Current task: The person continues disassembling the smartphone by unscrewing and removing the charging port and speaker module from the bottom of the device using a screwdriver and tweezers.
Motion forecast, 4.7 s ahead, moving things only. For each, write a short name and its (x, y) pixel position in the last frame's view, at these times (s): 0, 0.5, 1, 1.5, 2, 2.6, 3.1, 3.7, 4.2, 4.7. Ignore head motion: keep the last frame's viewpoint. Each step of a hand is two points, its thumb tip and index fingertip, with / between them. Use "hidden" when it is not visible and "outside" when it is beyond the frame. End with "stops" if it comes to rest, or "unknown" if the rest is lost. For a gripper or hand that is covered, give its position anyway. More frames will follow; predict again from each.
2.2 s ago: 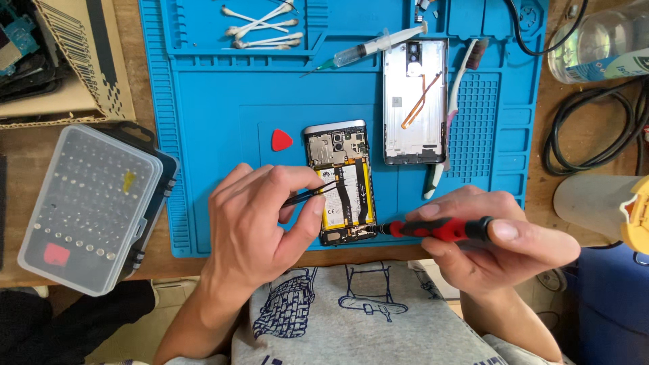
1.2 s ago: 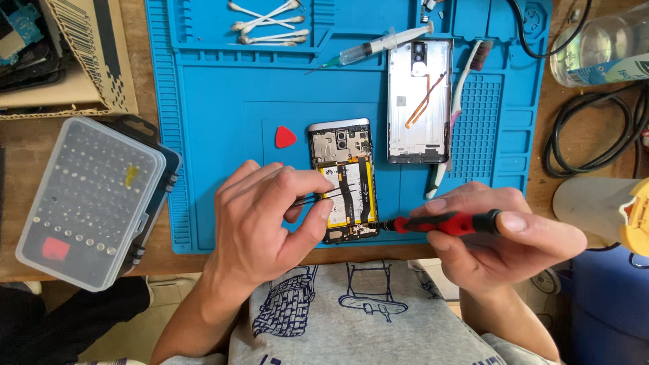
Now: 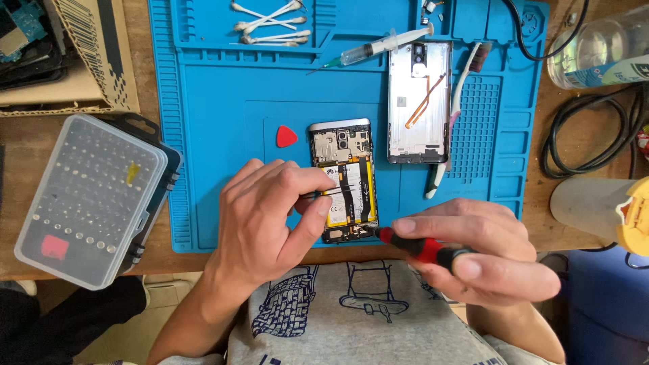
red and black screwdriver: (416, 246) (410, 277) (412, 272) (408, 270) (409, 269) (400, 259) (434, 238) (427, 231) (430, 228) (431, 226)
black tweezers: (312, 195) (348, 255) (351, 253) (355, 250) (346, 246) (346, 240) (273, 225) (295, 225) (306, 226) (311, 240)
left hand: (328, 201)/(328, 191) (384, 259)/(412, 250) (398, 272)/(413, 242) (393, 265)/(397, 249) (420, 271)/(396, 247) (417, 269)/(381, 238) (330, 218)/(319, 205) (319, 207)/(333, 214) (315, 229)/(312, 229) (324, 250)/(310, 236)
right hand: (423, 271)/(465, 269) (440, 300)/(434, 289) (450, 296)/(441, 289) (442, 293)/(442, 288) (447, 291)/(448, 289) (405, 288)/(427, 279) (428, 249)/(507, 252) (429, 243)/(505, 239) (429, 242)/(506, 232) (430, 238)/(506, 229)

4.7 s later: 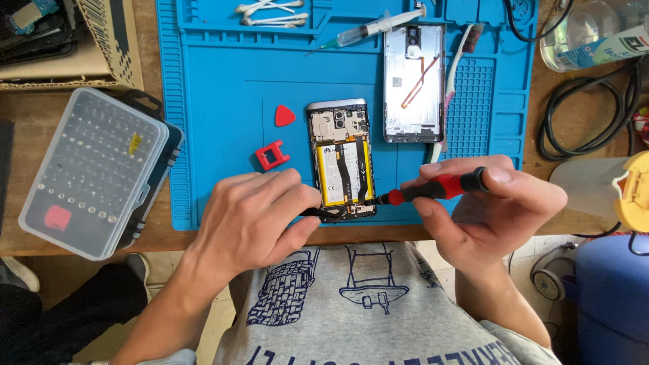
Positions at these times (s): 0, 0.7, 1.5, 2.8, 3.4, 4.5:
red and black screwdriver: (426, 190) (431, 186) (438, 183) (490, 172) stops
black tweezers: (309, 212) (300, 213) (290, 214) (285, 206) (287, 205) hidden
left hand: (321, 220)/(308, 210) (326, 210)/(318, 210) (312, 230)/(302, 215) (321, 216)/(308, 205) (320, 213)/(307, 199) (327, 231)/(325, 228)
right hand: (425, 204)/(498, 185) (426, 200)/(497, 176) (433, 197)/(508, 169) (513, 181)/(595, 144) (510, 179)/(593, 144) (508, 178)/(590, 140)

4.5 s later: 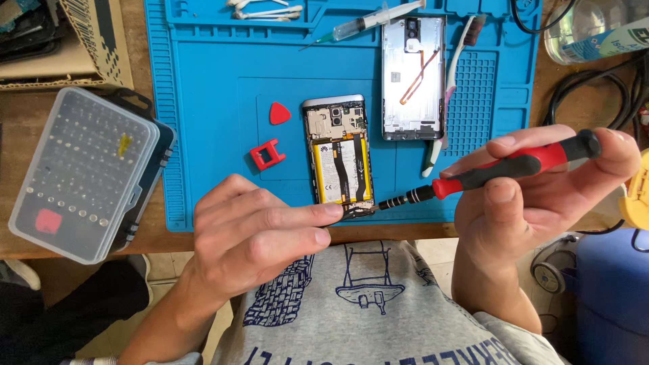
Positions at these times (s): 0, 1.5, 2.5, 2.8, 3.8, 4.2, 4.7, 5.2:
red and black screwdriver: (487, 174) (495, 165) (490, 162) (491, 162) (489, 160) (484, 161) (478, 159) (464, 154)
black tweezers: hidden (332, 186) (338, 181) hidden hidden (252, 164) (240, 171) (289, 196)
left hand: (323, 238)/(321, 235) (324, 188)/(326, 192) (327, 181)/(333, 190) (332, 178)/(345, 190) (335, 182)/(341, 192) (241, 166)/(238, 170) (221, 168)/(228, 175) (285, 204)/(275, 205)
right hand: (511, 182)/(597, 143) (520, 171)/(603, 139) (510, 173)/(597, 138) (511, 173)/(596, 138) (510, 172)/(597, 137) (505, 170)/(587, 136) (497, 172)/(576, 135) (482, 159)/(563, 131)

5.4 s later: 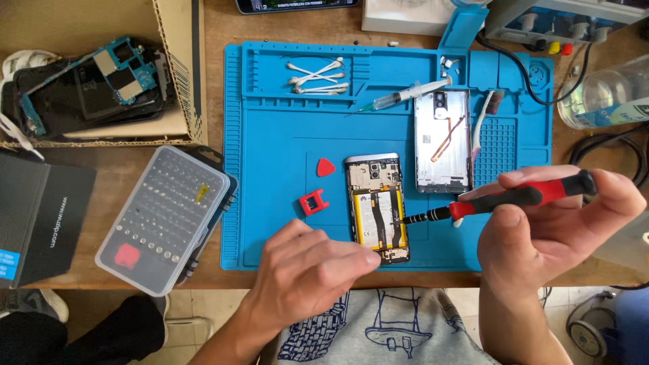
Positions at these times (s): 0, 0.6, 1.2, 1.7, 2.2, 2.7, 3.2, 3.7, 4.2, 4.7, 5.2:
red and black screwdriver: (491, 203) (469, 157) (480, 181) (500, 238) (497, 220) (507, 220) (504, 215) (496, 208) (483, 196) (463, 203) (469, 208)
black tweezers: (334, 242) (323, 251) (349, 239) (337, 229) (333, 239) (331, 246) (327, 254) (324, 256) (336, 251) (331, 247) (332, 245)
left hand: (367, 266)/(366, 262) (337, 280)/(356, 266) (358, 251)/(373, 259) (349, 243)/(366, 244) (361, 268)/(353, 256) (355, 271)/(350, 268) (356, 279)/(352, 272) (355, 277)/(350, 274) (358, 272)/(353, 268) (352, 264)/(349, 262) (351, 270)/(353, 256)
right hand: (512, 215)/(594, 184) (483, 169)/(557, 143) (496, 192)/(568, 180) (548, 249)/(590, 207) (529, 233)/(599, 206) (537, 231)/(603, 210) (530, 227)/(606, 212) (529, 213)/(606, 202) (507, 211)/(585, 193) (485, 222)/(549, 195) (487, 231)/(589, 242)

